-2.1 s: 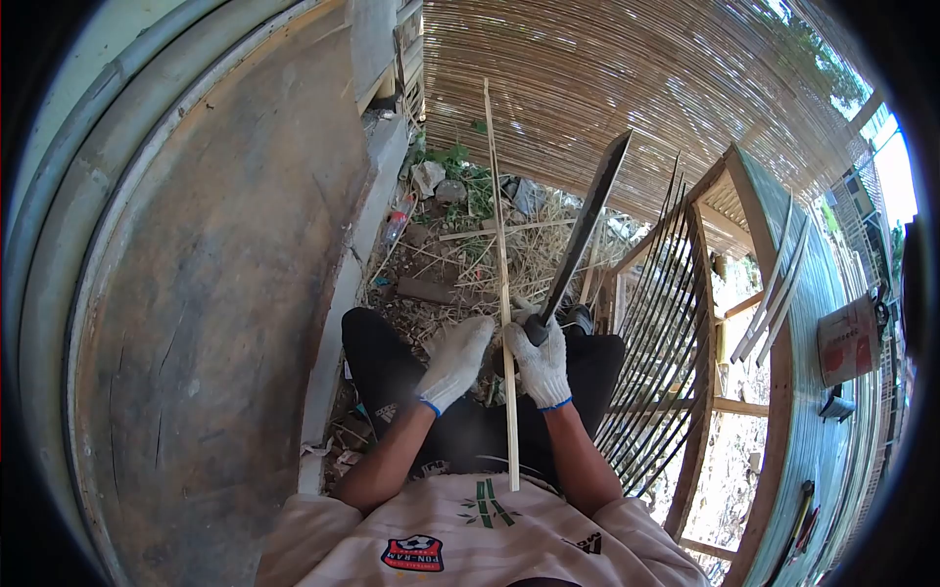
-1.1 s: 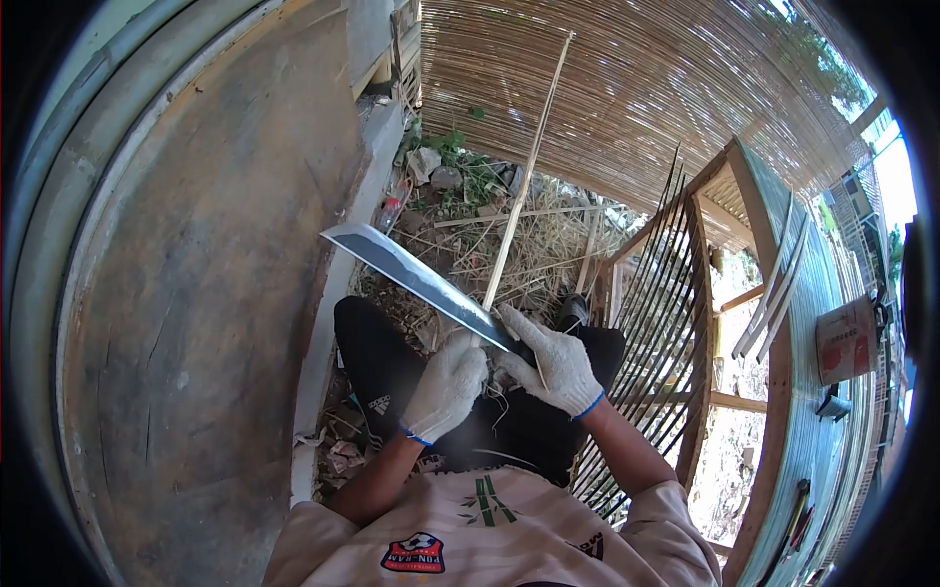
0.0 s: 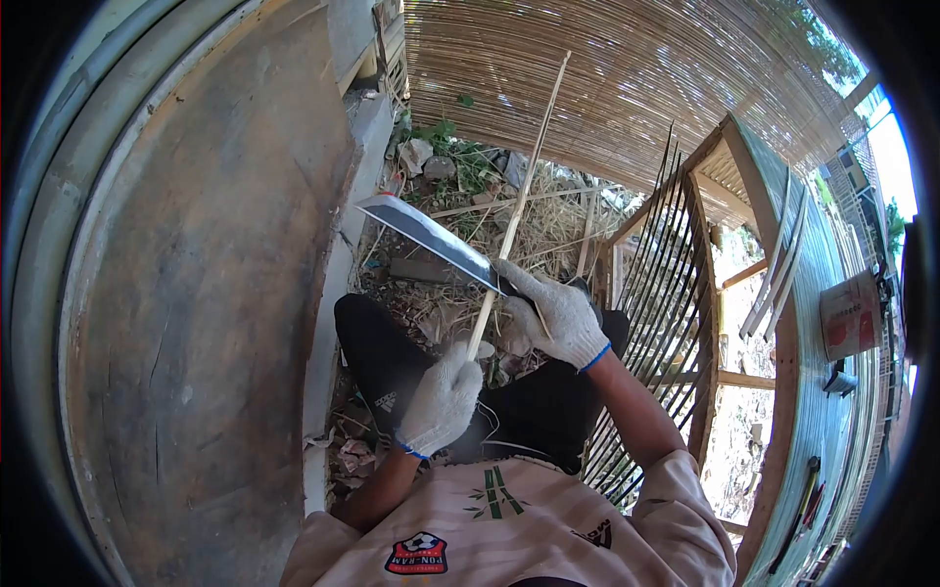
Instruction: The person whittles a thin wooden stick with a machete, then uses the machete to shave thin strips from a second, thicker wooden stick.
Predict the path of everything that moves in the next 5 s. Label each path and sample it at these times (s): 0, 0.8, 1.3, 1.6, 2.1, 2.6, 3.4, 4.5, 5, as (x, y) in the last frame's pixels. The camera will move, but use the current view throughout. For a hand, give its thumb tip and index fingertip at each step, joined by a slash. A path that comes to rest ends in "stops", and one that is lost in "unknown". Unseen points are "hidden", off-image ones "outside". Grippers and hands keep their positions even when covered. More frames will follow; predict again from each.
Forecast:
machete: (444, 244) (471, 229) (439, 275) (413, 306) (430, 277) (475, 222) (469, 232) (437, 271) (452, 265)
long pale bamboo stick: (514, 223) (528, 221) (513, 220) (512, 217) (514, 227) (530, 229) (537, 211) (527, 208) (537, 217)
left hand: (476, 363)/(491, 356) (473, 367)/(488, 382) (470, 370)/(470, 363) (466, 364)/(460, 342) (458, 376)/(457, 367) (468, 391)/(465, 378) (465, 382)/(466, 370) (469, 349)/(483, 371) (473, 364)/(486, 382)
right hand: (512, 303)/(506, 261) (534, 287)/(525, 244) (514, 333)/(501, 287) (492, 350)/(478, 305) (511, 321)/(500, 275) (533, 283)/(531, 244) (535, 285)/(530, 238) (515, 321)/(509, 274) (524, 322)/(519, 272)

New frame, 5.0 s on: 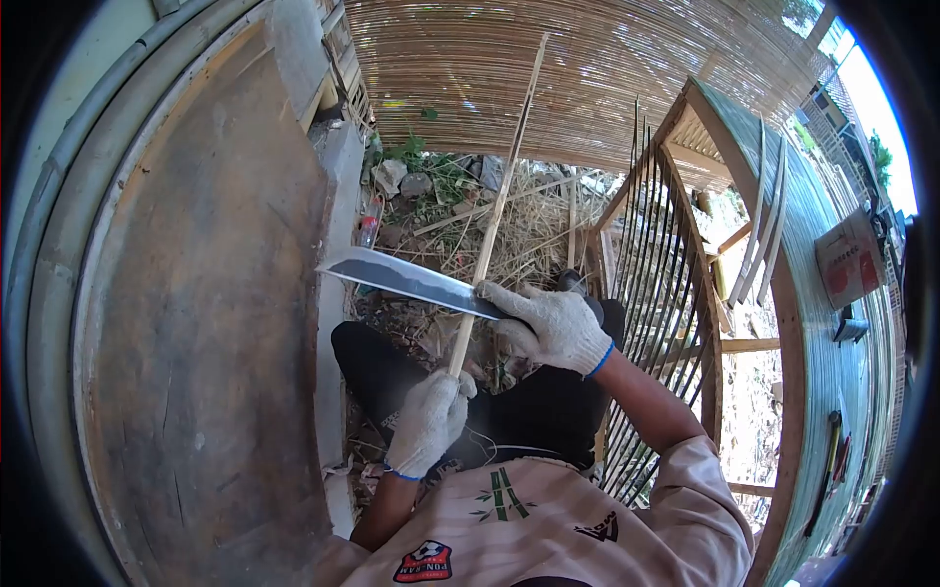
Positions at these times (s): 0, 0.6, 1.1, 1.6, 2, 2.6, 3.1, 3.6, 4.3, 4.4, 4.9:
machete: (420, 285) (434, 264) (429, 267) (436, 267) (453, 216) (513, 165) (508, 157) (475, 182) (535, 147) (533, 145) (649, 189)
long pale bamboo stick: (495, 223) (497, 223) (499, 231) (500, 235) (492, 252) (499, 239) (488, 254) (434, 273) (279, 92) (319, 82) (507, 89)
left hand: (454, 377)/(471, 393) (450, 373)/(471, 392) (447, 373)/(466, 394) (445, 382)/(461, 404) (441, 382)/(457, 404) (449, 394)/(464, 414) (436, 382)/(477, 397) (439, 280)/(435, 254) (338, 146)/(346, 133) (339, 146)/(351, 134) (466, 164)/(466, 133)
right hand: (501, 328)/(488, 280) (512, 313)/(501, 267) (504, 310)/(496, 266) (510, 303)/(500, 256) (515, 260)/(511, 218) (524, 248)/(521, 234) (492, 235)/(496, 253) (447, 263)/(444, 271) (506, 255)/(497, 239) (511, 258)/(501, 244) (581, 276)/(566, 243)

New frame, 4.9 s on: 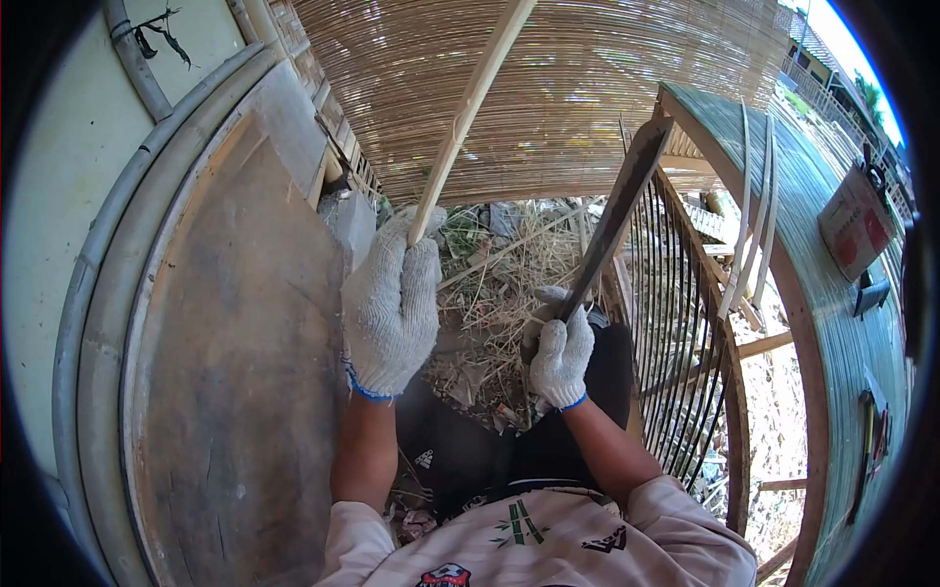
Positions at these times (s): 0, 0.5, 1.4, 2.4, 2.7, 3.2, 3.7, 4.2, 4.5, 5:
machete: (611, 223) (528, 255) (423, 364) (424, 335) (446, 291) (440, 300) (487, 210) (418, 362) (418, 349) (465, 250)
long pale bamboo stick: (441, 173) (462, 276) (468, 339) (469, 320) (491, 337) (485, 344) (497, 360) (476, 332) (473, 327) (499, 357)
left hand: (417, 249)/(415, 220) (462, 312)/(472, 309) (475, 401)/(480, 383) (473, 398)/(472, 367) (487, 415)/(482, 390) (483, 407)/(474, 373) (485, 443)/(477, 411) (472, 396)/(468, 364) (470, 397)/(464, 364) (488, 430)/(482, 394)
right hand: (552, 322)/(544, 290) (527, 326)/(537, 292) (486, 385)/(470, 348) (486, 357)/(472, 324) (510, 327)/(498, 291) (505, 334)/(493, 297) (532, 249)/(531, 223) (488, 388)/(473, 346) (484, 376)/(468, 335) (529, 293)/(520, 256)

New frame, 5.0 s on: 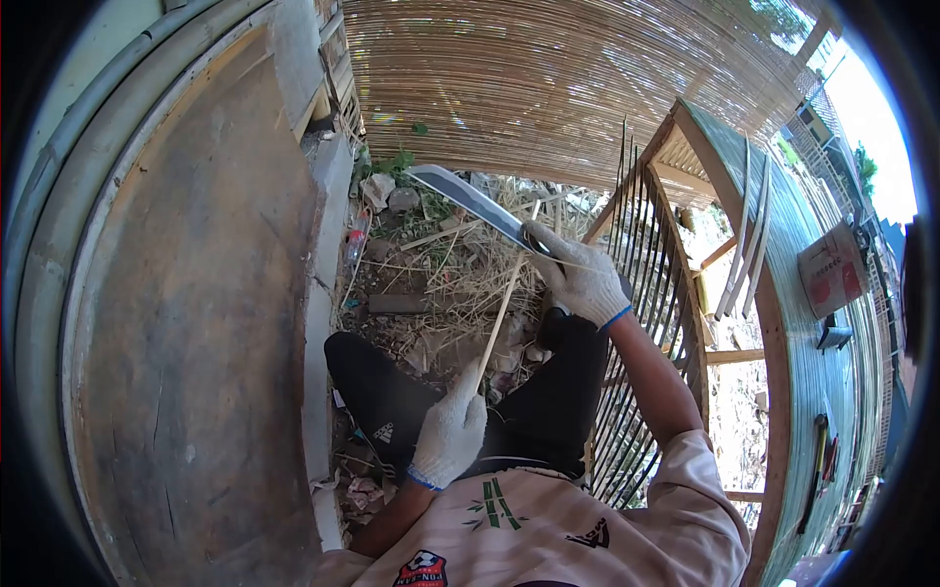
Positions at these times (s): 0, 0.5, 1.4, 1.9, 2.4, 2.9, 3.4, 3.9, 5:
machete: (479, 205) (512, 165) (443, 242) (417, 300) (462, 231) (439, 265) (429, 271) (465, 214) (443, 265)
long pale bamboo stick: (498, 323) (465, 323) (475, 320) (476, 290) (485, 321) (473, 323) (476, 328) (482, 345) (471, 342)
left hand: (478, 399)/(475, 360) (446, 415)/(439, 373) (461, 387)/(456, 347) (461, 369)/(459, 324) (465, 396)/(460, 353) (462, 393)/(457, 356) (466, 401)/(460, 361) (463, 431)/(460, 391) (454, 413)/(467, 379)
right hand: (538, 262)/(535, 223) (556, 227)/(557, 198) (503, 295)/(498, 254) (489, 341)/(481, 294) (525, 285)/(521, 243) (513, 320)/(503, 275) (501, 320)/(493, 275) (529, 270)/(522, 231) (517, 316)/(503, 271)

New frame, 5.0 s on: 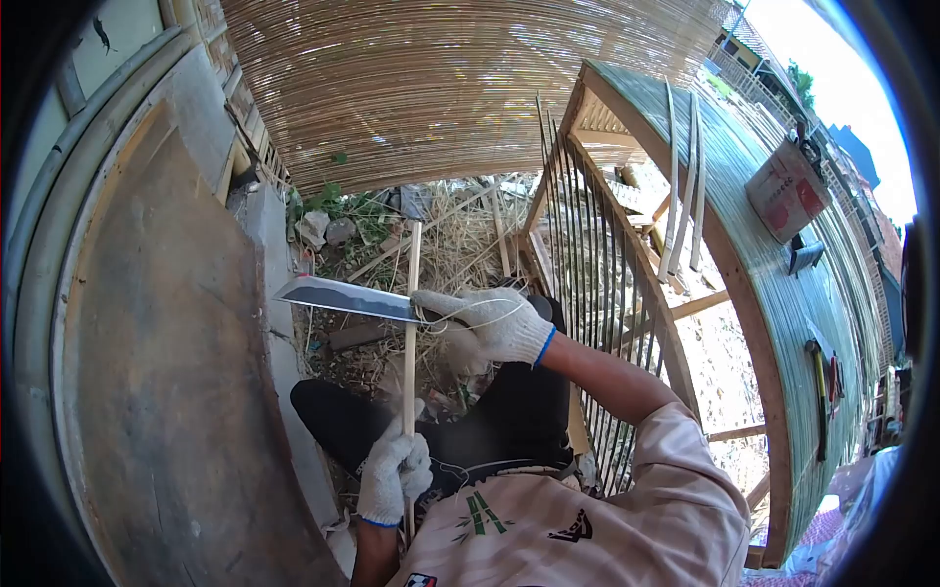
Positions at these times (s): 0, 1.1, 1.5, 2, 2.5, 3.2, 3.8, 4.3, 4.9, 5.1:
machete: (361, 301) (399, 243) (341, 360) (375, 262) (377, 265) (344, 317) (411, 193) (340, 358) (353, 296) (367, 271)
left hand: (410, 440)/(417, 403) (394, 448)/(411, 424) (394, 415)/(397, 379) (408, 454)/(414, 417) (396, 439)/(399, 401) (397, 432)/(399, 392) (398, 465)/(405, 425) (390, 426)/(401, 393) (394, 453)/(410, 418) (394, 459)/(412, 428)
right hand: (446, 332)/(422, 291) (455, 286)/(457, 255) (419, 384)/(398, 338) (441, 305)/(428, 266) (451, 311)/(440, 264) (431, 351)/(411, 305) (470, 248)/(466, 211) (428, 382)/(406, 338) (437, 328)/(422, 285) (441, 308)/(429, 267)

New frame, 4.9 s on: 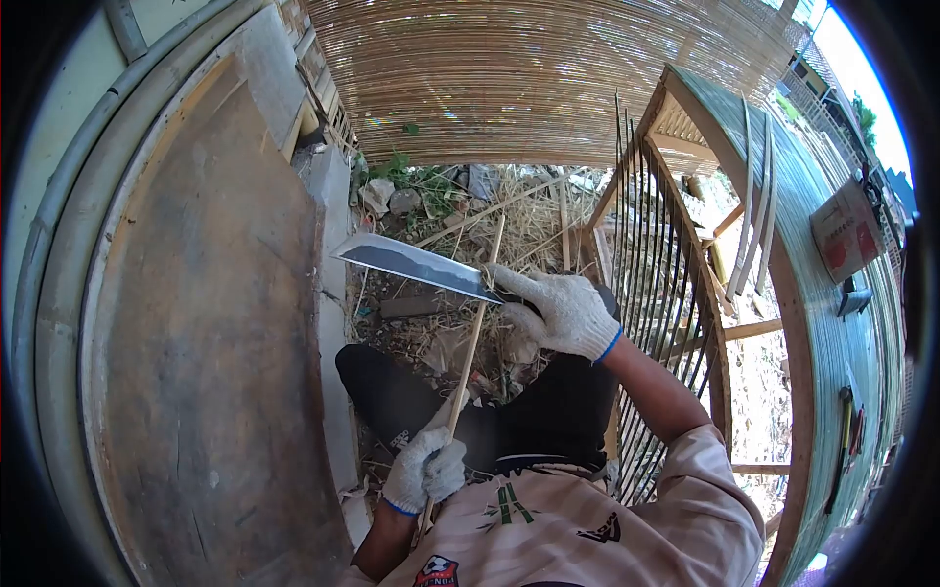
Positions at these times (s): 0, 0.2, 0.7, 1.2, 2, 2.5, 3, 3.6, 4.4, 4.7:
machete: (426, 267) (444, 244) (417, 290) (412, 315) (423, 330) (473, 244) (483, 248) (532, 175) (550, 187) (518, 268)
long pale bamboo stick: (468, 358) (470, 361) (451, 354) (458, 360) (480, 366) (497, 370) (497, 365) (483, 379) (420, 345) (314, 255)
left hand: (440, 431)/(462, 399) (439, 438)/(461, 409) (441, 419)/(441, 379) (448, 417)/(445, 377) (462, 421)/(468, 385) (472, 445)/(481, 408) (469, 445)/(473, 408) (458, 465)/(461, 425) (415, 439)/(407, 397) (322, 329)/(335, 318)
right hand: (508, 311)/(498, 266) (514, 292)/(507, 249) (507, 337)/(495, 285) (495, 352)/(482, 306) (513, 369)/(498, 321) (540, 304)/(534, 261) (555, 301)/(550, 262) (580, 243)/(582, 209) (578, 243)/(567, 252) (531, 306)/(522, 315)

